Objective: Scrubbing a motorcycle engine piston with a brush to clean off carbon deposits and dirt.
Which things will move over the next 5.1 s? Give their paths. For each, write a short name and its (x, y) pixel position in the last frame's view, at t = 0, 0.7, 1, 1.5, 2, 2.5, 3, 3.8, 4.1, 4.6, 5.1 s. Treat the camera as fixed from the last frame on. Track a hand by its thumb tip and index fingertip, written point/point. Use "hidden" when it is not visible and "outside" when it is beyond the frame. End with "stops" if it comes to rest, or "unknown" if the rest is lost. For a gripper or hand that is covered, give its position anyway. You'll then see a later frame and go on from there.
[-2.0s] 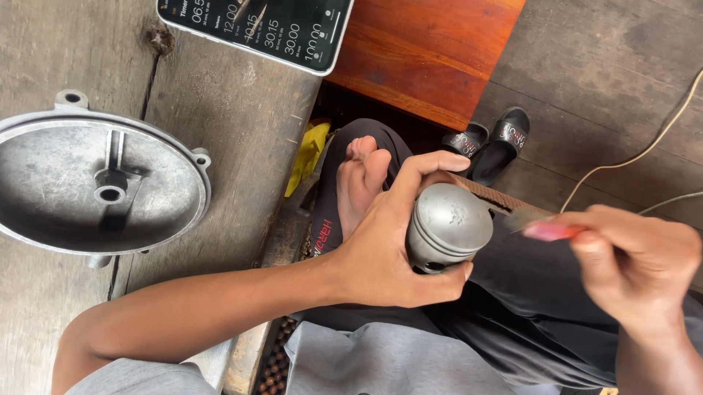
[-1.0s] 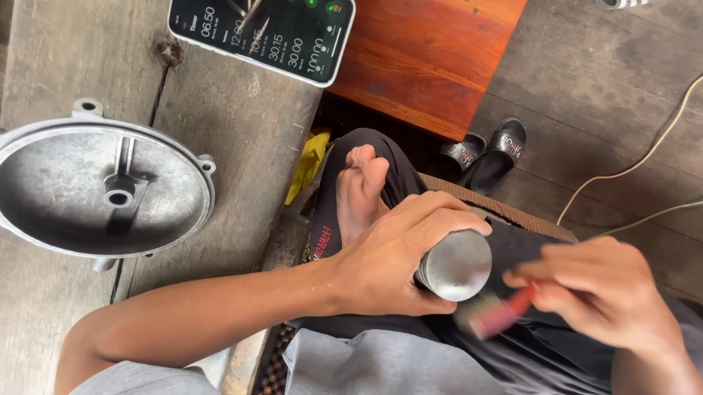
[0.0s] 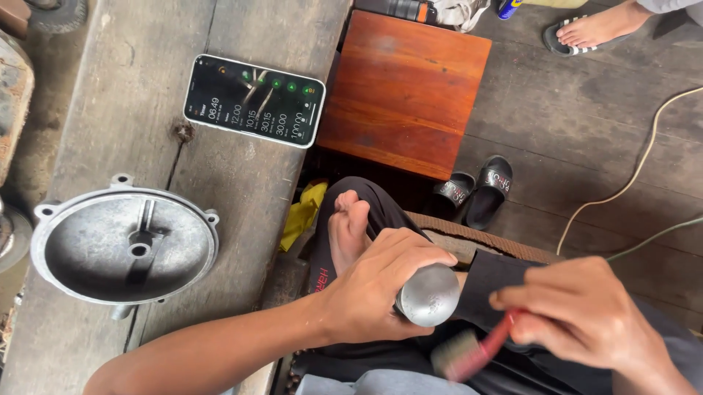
silver metal piston: (428, 295) (425, 298) (426, 297) (422, 298) (425, 298) (424, 299) (424, 297) (420, 286) (428, 282) (546, 238) (632, 192)
red-handled wire brush: (491, 341) (479, 304) (477, 314) (475, 301) (471, 312) (473, 309) (477, 304) (483, 284) (488, 290) (627, 213) (612, 239)
left hand: (434, 313)/(451, 261) (437, 315)/(447, 263) (435, 315)/(449, 265) (440, 317)/(445, 264) (439, 318)/(447, 262) (440, 321)/(446, 263) (436, 320)/(447, 262) (431, 311)/(443, 252) (438, 309)/(451, 244) (555, 234)/(575, 163) (630, 149)/(679, 136)
right hand: (501, 320)/(497, 297) (496, 290)/(497, 281) (496, 302)/(495, 291) (491, 293)/(492, 283) (488, 302)/(489, 289) (488, 299)/(488, 287) (496, 293)/(495, 282) (498, 278)/(499, 272) (516, 280)/(515, 274) (651, 225)/(638, 225) (657, 238)/(650, 235)

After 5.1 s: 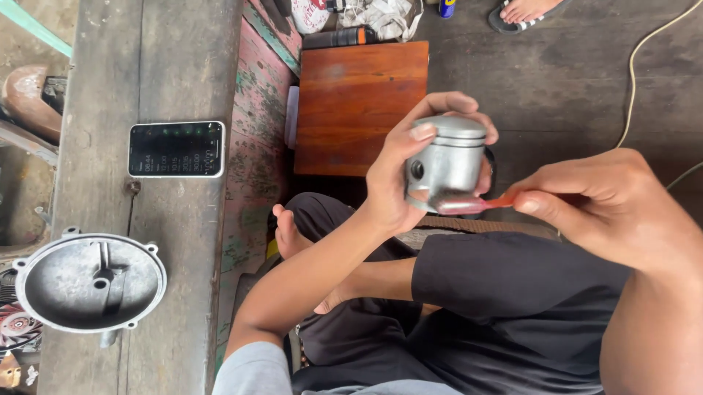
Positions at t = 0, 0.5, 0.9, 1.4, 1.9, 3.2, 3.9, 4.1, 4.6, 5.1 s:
silver metal piston: (447, 165) (422, 166) (416, 174) (416, 181) (413, 178) (402, 174) (400, 172) (396, 173) (385, 179) (384, 188)
red-handled wire brush: (491, 203) (503, 166) (475, 208) (503, 194) (515, 203) (489, 209) (481, 209) (477, 212) (530, 210) (526, 226)
left hand: (428, 131)/(470, 109) (407, 138)/(438, 124) (403, 152)/(433, 134) (400, 166)/(439, 142) (400, 187)/(431, 148) (393, 200)/(424, 138) (378, 204)/(428, 139) (356, 180)/(427, 139) (335, 183)/(422, 142) (331, 194)/(431, 160)
right hand: (525, 194)/(523, 192) (519, 175)/(518, 175) (498, 200)/(492, 197) (510, 191)/(511, 183) (523, 198)/(522, 180) (497, 208)/(501, 184) (485, 207)/(494, 185) (484, 207)/(496, 185) (538, 205)/(538, 184) (534, 220)/(524, 201)

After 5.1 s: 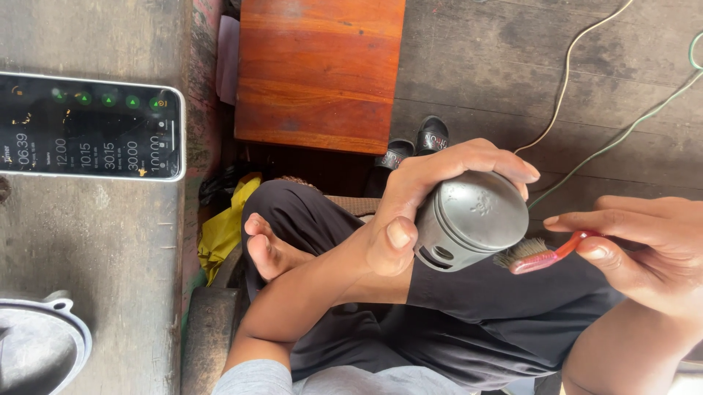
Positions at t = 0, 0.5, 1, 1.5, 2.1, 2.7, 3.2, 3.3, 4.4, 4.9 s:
silver metal piston: (471, 219) (472, 220) (474, 206) (464, 209) (466, 209) (480, 202) (484, 200) (484, 200) (463, 203) (460, 207)
red-handled wire brush: (561, 251) (563, 247) (540, 246) (562, 233) (548, 236) (530, 240) (523, 238) (517, 239) (557, 221) (572, 221)
left hand: (401, 229)/(523, 177) (417, 237)/(526, 178) (439, 253)/(518, 161) (401, 176)/(512, 144) (424, 198)/(519, 148) (477, 279)/(522, 145) (486, 298)/(518, 138) (495, 301)/(519, 139) (402, 217)/(503, 144) (391, 177)/(513, 140)
right hand: (573, 247)/(558, 221) (574, 243)/(559, 220) (557, 244)/(555, 216) (575, 227)/(594, 194) (559, 229)/(567, 202) (548, 237)/(551, 210) (536, 237)/(546, 213) (529, 239)/(540, 216) (569, 220)/(567, 202) (584, 216)/(575, 201)

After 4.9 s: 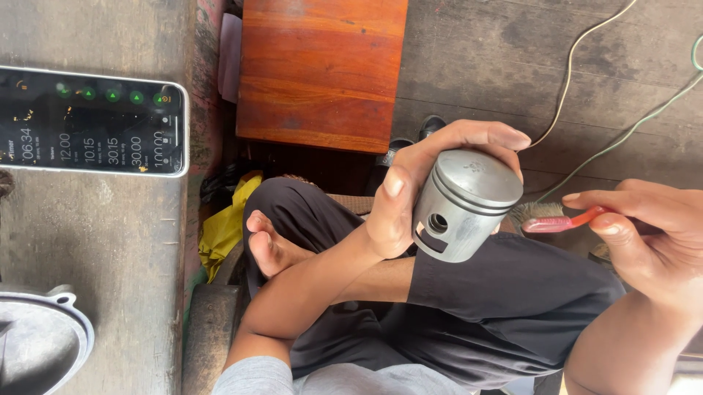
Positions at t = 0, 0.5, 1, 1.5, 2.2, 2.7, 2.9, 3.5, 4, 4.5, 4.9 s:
silver metal piston: (465, 204) (470, 206) (472, 198) (474, 186) (477, 193) (461, 208) (464, 209) (478, 207) (492, 213) (462, 210) (472, 211)
red-handled wire brush: (574, 221) (563, 221) (559, 217) (547, 215) (528, 226) (554, 225) (556, 226) (533, 236) (510, 247) (550, 231) (533, 247)
left hand: (396, 174)/(517, 138) (435, 186)/(525, 142) (463, 223)/(517, 136) (476, 236)/(509, 124) (429, 197)/(514, 135) (378, 153)/(518, 142) (388, 157)/(521, 144) (438, 199)/(533, 149) (450, 226)/(542, 162) (372, 178)/(522, 146) (409, 220)/(530, 150)
right hand: (586, 215)/(577, 201) (573, 219)/(568, 201) (568, 217)/(565, 200) (554, 214)/(558, 197) (542, 218)/(551, 200) (565, 220)/(566, 198) (565, 222)/(564, 201) (540, 231)/(546, 210) (522, 238)/(536, 222) (559, 228)/(561, 207) (540, 241)/(547, 218)

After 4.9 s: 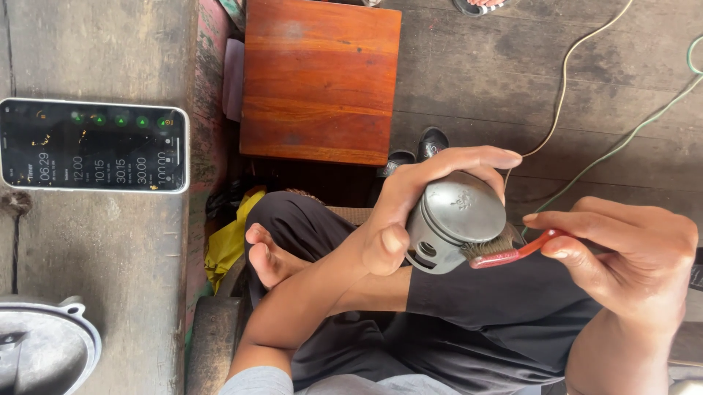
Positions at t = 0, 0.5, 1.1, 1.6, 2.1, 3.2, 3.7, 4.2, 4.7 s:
silver metal piston: (454, 221) (464, 210) (463, 198) (463, 186) (461, 183) (474, 234) (454, 208) (461, 205) (460, 196)
red-handled wire brush: (524, 251) (510, 245) (501, 241) (498, 229) (480, 230) (542, 234) (521, 223) (514, 227) (521, 209)
left hand: (390, 232)/(511, 159) (462, 301)/(501, 151) (466, 315)/(459, 138) (499, 309)/(432, 133) (495, 311)/(413, 145) (505, 217)/(471, 180) (501, 221)/(436, 147) (505, 211)/(459, 155) (495, 178)/(439, 131)
right hand: (531, 246)/(537, 222) (525, 242)/(533, 218) (516, 236)/(527, 214) (515, 228)/(528, 208) (498, 228)/(511, 211) (552, 234)/(543, 248) (531, 234)/(539, 251) (524, 240)/(533, 250) (532, 225)/(537, 240)

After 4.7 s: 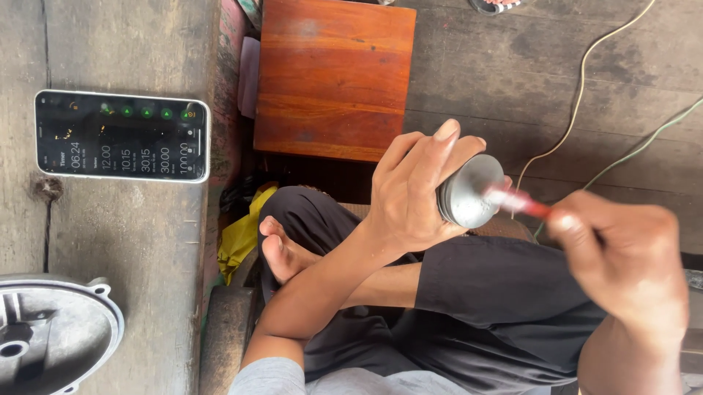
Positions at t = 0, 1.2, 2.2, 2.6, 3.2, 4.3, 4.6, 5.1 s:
silver metal piston: (471, 192) (480, 229) (488, 224) (482, 225) (465, 224) (441, 195) (450, 199) (451, 205)
red-handled wire brush: (533, 207) (541, 231) (560, 210) (522, 246) (512, 250) (493, 241) (494, 240) (539, 212)
left hand: (507, 175)/(452, 126) (507, 201)/(492, 194) (503, 187)/(494, 193) (517, 213)/(494, 191) (507, 221)/(471, 180) (446, 175)/(467, 103) (458, 180)/(484, 117) (459, 189)/(491, 123)
right hand: (544, 223)/(548, 239) (563, 228)/(563, 238) (569, 218)/(571, 232) (543, 241)/(548, 246) (532, 241)/(540, 247) (513, 238)/(523, 248) (521, 238)/(531, 241) (549, 226)/(557, 226)

